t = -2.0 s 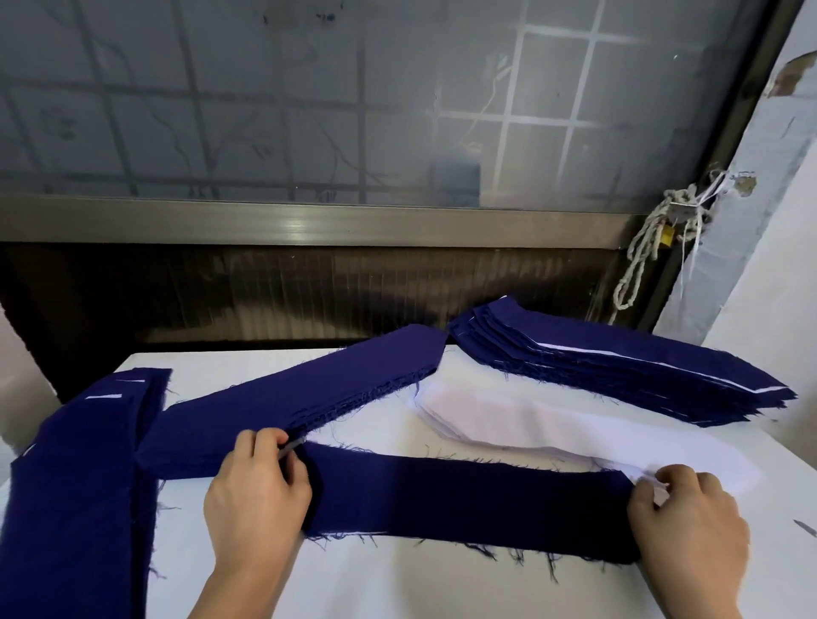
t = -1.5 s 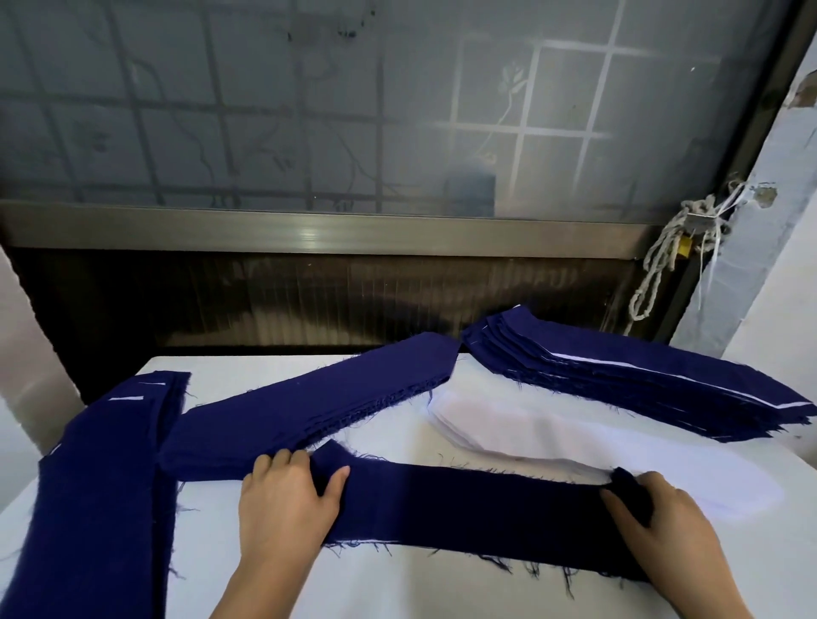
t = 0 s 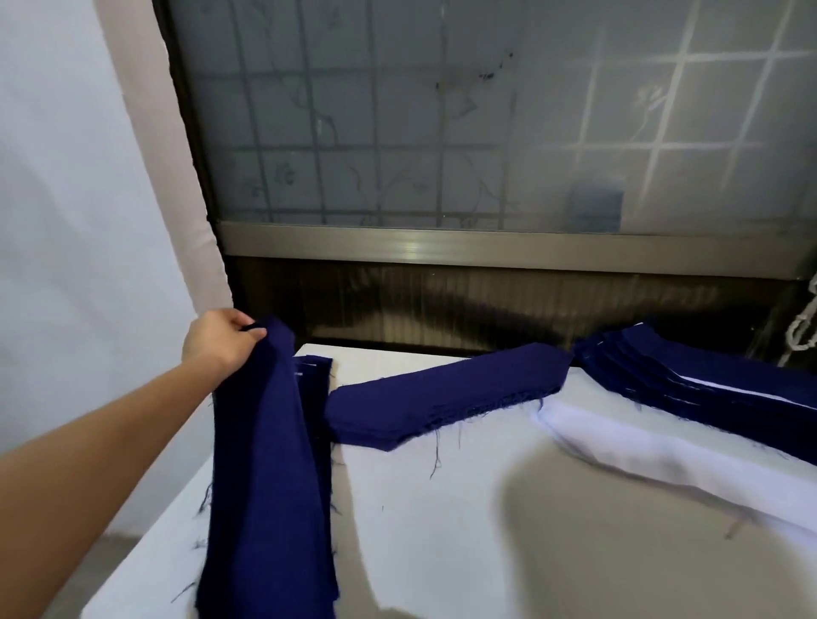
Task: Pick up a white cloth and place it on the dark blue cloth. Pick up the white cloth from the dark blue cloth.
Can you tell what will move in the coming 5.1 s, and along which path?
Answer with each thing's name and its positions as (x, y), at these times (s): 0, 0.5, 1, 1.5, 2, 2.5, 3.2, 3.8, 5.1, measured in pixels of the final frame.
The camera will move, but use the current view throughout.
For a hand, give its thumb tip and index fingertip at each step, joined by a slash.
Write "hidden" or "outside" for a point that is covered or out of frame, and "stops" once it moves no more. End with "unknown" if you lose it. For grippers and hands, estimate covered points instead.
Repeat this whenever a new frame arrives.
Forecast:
layered dark blue cloth strip: (268, 491) (277, 466) (297, 463) stops
dark blue cloth strip: (449, 392) (449, 392) (449, 392) (450, 388) (468, 384) (495, 380) (595, 485) (597, 501) (588, 501)
white cloth strip: (709, 470) (709, 470) (709, 470) (709, 470) (709, 470) (709, 470) (709, 470) (709, 470) (736, 483)
left hand: (262, 327)/(254, 327) (280, 350)/(277, 349) (345, 372)/(341, 373) (368, 390)/(361, 399) (399, 411)/(398, 414) (437, 418)/(435, 419) (461, 431)/(478, 419) (419, 438)/(411, 448) (432, 454)/(432, 458)

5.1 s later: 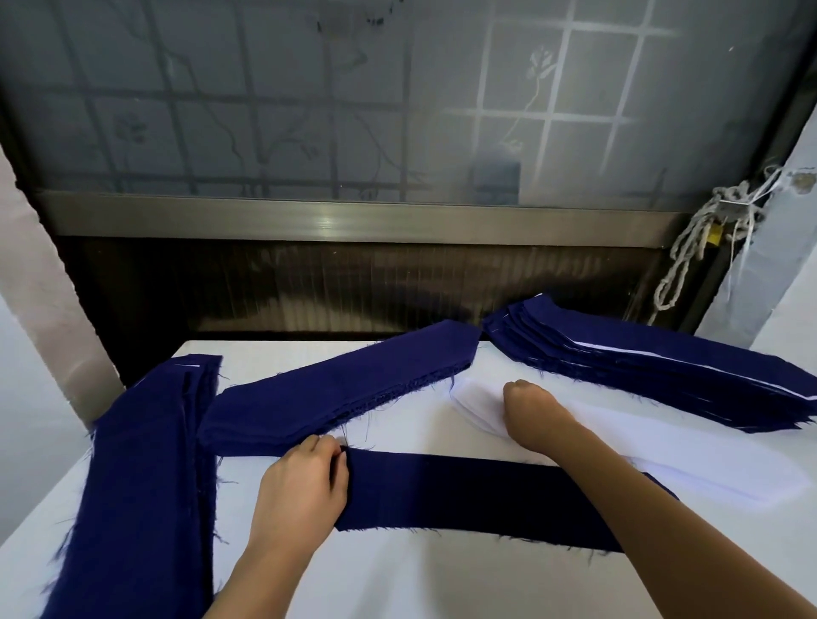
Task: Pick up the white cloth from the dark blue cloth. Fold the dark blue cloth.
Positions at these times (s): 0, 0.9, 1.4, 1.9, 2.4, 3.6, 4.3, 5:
white cloth strip: (623, 440) (619, 447) (507, 490) (480, 475) (494, 486) (490, 496) stops
left hand: (338, 453)/(338, 457) (350, 446)/(343, 477) (353, 464)/(338, 489) (333, 449)/(331, 467) (336, 453)/(323, 480) (336, 457)/(313, 485) (329, 461)/(312, 486) (334, 462)/(319, 479)
right hand: (516, 405)/(511, 401) (480, 425)/(474, 436) (379, 467)/(372, 437) (503, 473)/(485, 430) (644, 504)/(633, 462) (667, 510)/(657, 461) (671, 508)/(663, 479) (674, 512)/(672, 497)

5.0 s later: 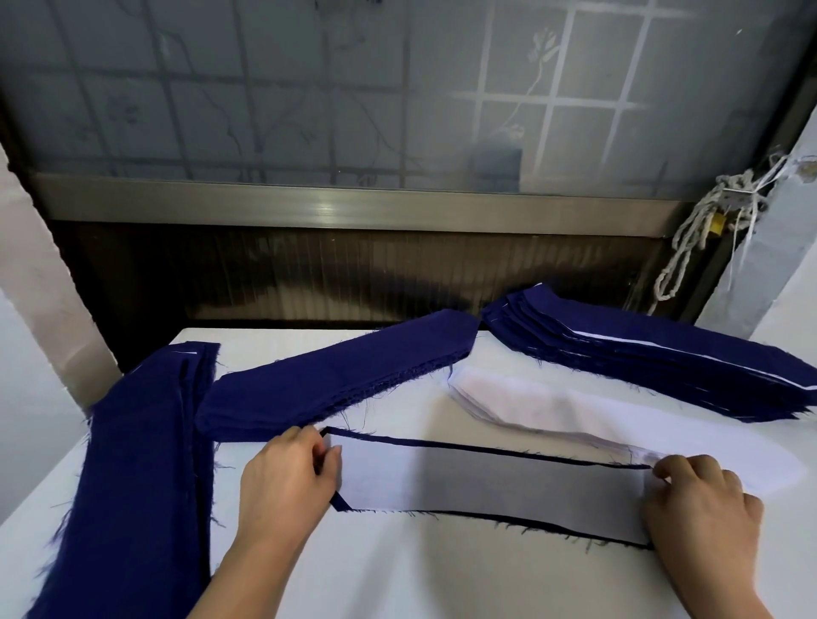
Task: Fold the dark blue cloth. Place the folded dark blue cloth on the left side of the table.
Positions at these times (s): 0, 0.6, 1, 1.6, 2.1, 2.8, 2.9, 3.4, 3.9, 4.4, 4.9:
white cloth strip: (623, 428) (625, 427) (628, 425) (629, 425) (642, 425) (525, 459) (516, 466) (488, 475) (485, 461) (467, 454) (480, 434)
left hand: (331, 448)/(316, 465) (333, 446)/(321, 465) (334, 443)/(322, 463) (333, 441)/(320, 464) (335, 441)/(326, 456) (347, 443)/(344, 477) (358, 446)/(338, 482) (347, 459)/(327, 482) (348, 447)/(338, 474) (335, 430)/(337, 444) (328, 429)/(327, 458)
right hand: (669, 500)/(668, 485) (513, 388)/(511, 387) (517, 390)/(518, 387) (522, 391)/(526, 395) (541, 396)/(547, 412) (412, 459)/(420, 457) (397, 505)/(404, 493) (503, 425)/(493, 402) (520, 354)/(523, 325) (459, 439)/(436, 414) (588, 410)/(567, 406)

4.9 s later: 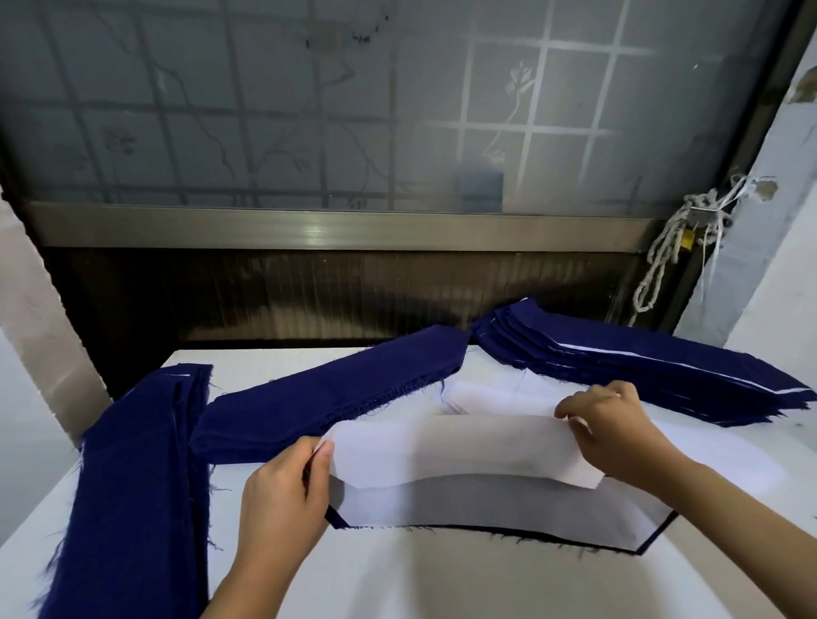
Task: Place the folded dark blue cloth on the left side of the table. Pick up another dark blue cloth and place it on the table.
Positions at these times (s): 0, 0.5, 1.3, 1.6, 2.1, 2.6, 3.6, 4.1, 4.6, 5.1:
white cloth strip: (472, 447) (471, 442) (486, 491) (486, 495) stops
dark blue cloth strip: (331, 389) (331, 389) (331, 389) (331, 389) (331, 389) (331, 389) (351, 383) (357, 379) (372, 377) (387, 386)
left hand: (324, 447)/(325, 475) (328, 450)/(310, 487) (317, 459)/(309, 489) (316, 453)/(308, 484) (317, 459)/(310, 485) (319, 466)/(310, 482) (241, 413)/(239, 408) (275, 423)/(275, 425) (318, 429)/(319, 439) (364, 451)/(375, 451)
right hand: (575, 419)/(555, 416) (649, 412)/(622, 398) (642, 454)/(644, 447) (646, 499)/(632, 463) (661, 511)/(646, 475) (661, 516)/(646, 487) (655, 514)/(649, 504) (653, 519)/(650, 509) (649, 504)/(645, 500) (474, 490)/(467, 431)

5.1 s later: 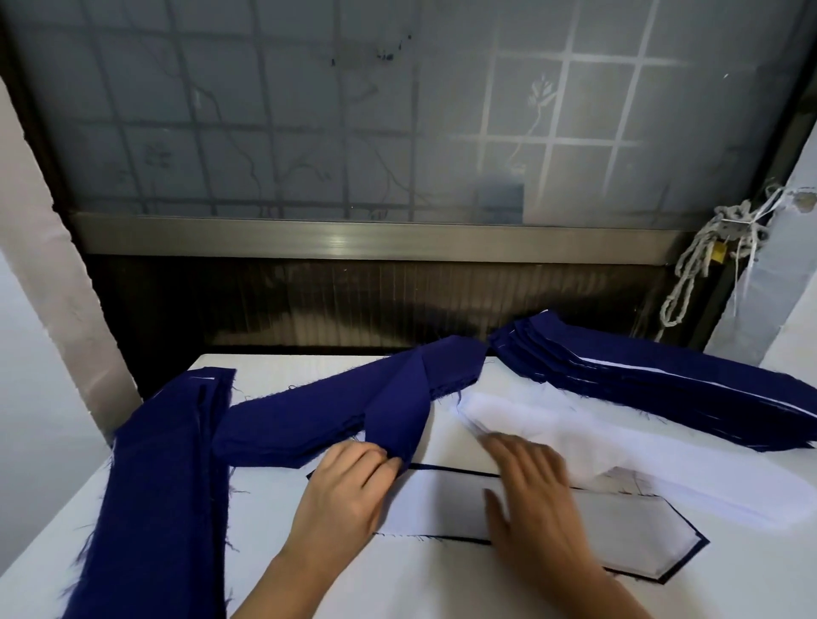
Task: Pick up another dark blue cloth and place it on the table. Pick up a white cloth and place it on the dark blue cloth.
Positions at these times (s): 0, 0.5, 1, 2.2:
dark blue cloth strip: (403, 396) (445, 424) (475, 463) (499, 514)
left hand: (379, 460)/(390, 461) (346, 457)/(357, 442) (312, 443)/(318, 436) (338, 457)/(330, 469)
right hand: (489, 506)/(484, 444) (472, 466)/(446, 452) (668, 466)/(634, 441) (676, 518)/(658, 482)

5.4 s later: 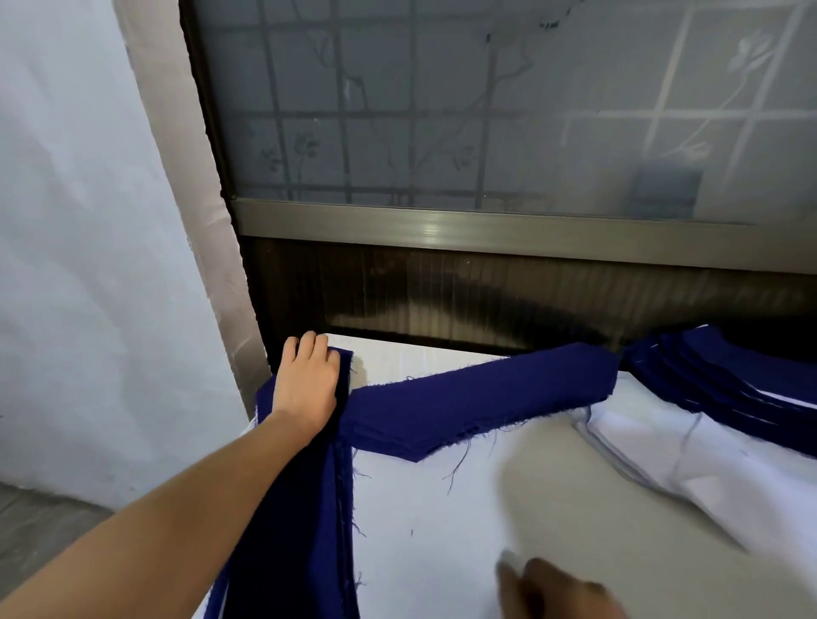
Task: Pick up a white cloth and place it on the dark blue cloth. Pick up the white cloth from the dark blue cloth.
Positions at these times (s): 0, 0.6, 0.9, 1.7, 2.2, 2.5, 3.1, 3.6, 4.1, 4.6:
dark blue cloth strip: (304, 504) (307, 478) stops
dark blue cloth strip: (479, 397) (491, 399) (497, 398) (523, 397) (670, 497) (622, 539) (610, 522) (665, 534) (651, 582) (648, 582)
left hand: (330, 381)/(330, 356) (396, 406)/(386, 400) (398, 410)/(389, 404) (444, 417)/(443, 404) (647, 594)/outside (470, 444)/(478, 432) (437, 446)/(441, 435) (434, 444)/(438, 436) (438, 464)/(448, 469) (469, 474)/(470, 480)
right hand: (416, 522)/(443, 547) (675, 548)/(710, 586) (681, 551)/(710, 582) (681, 554)/(720, 592) (685, 597)/(666, 557) (691, 546)/(669, 548) outside/(815, 549) outside outside outside

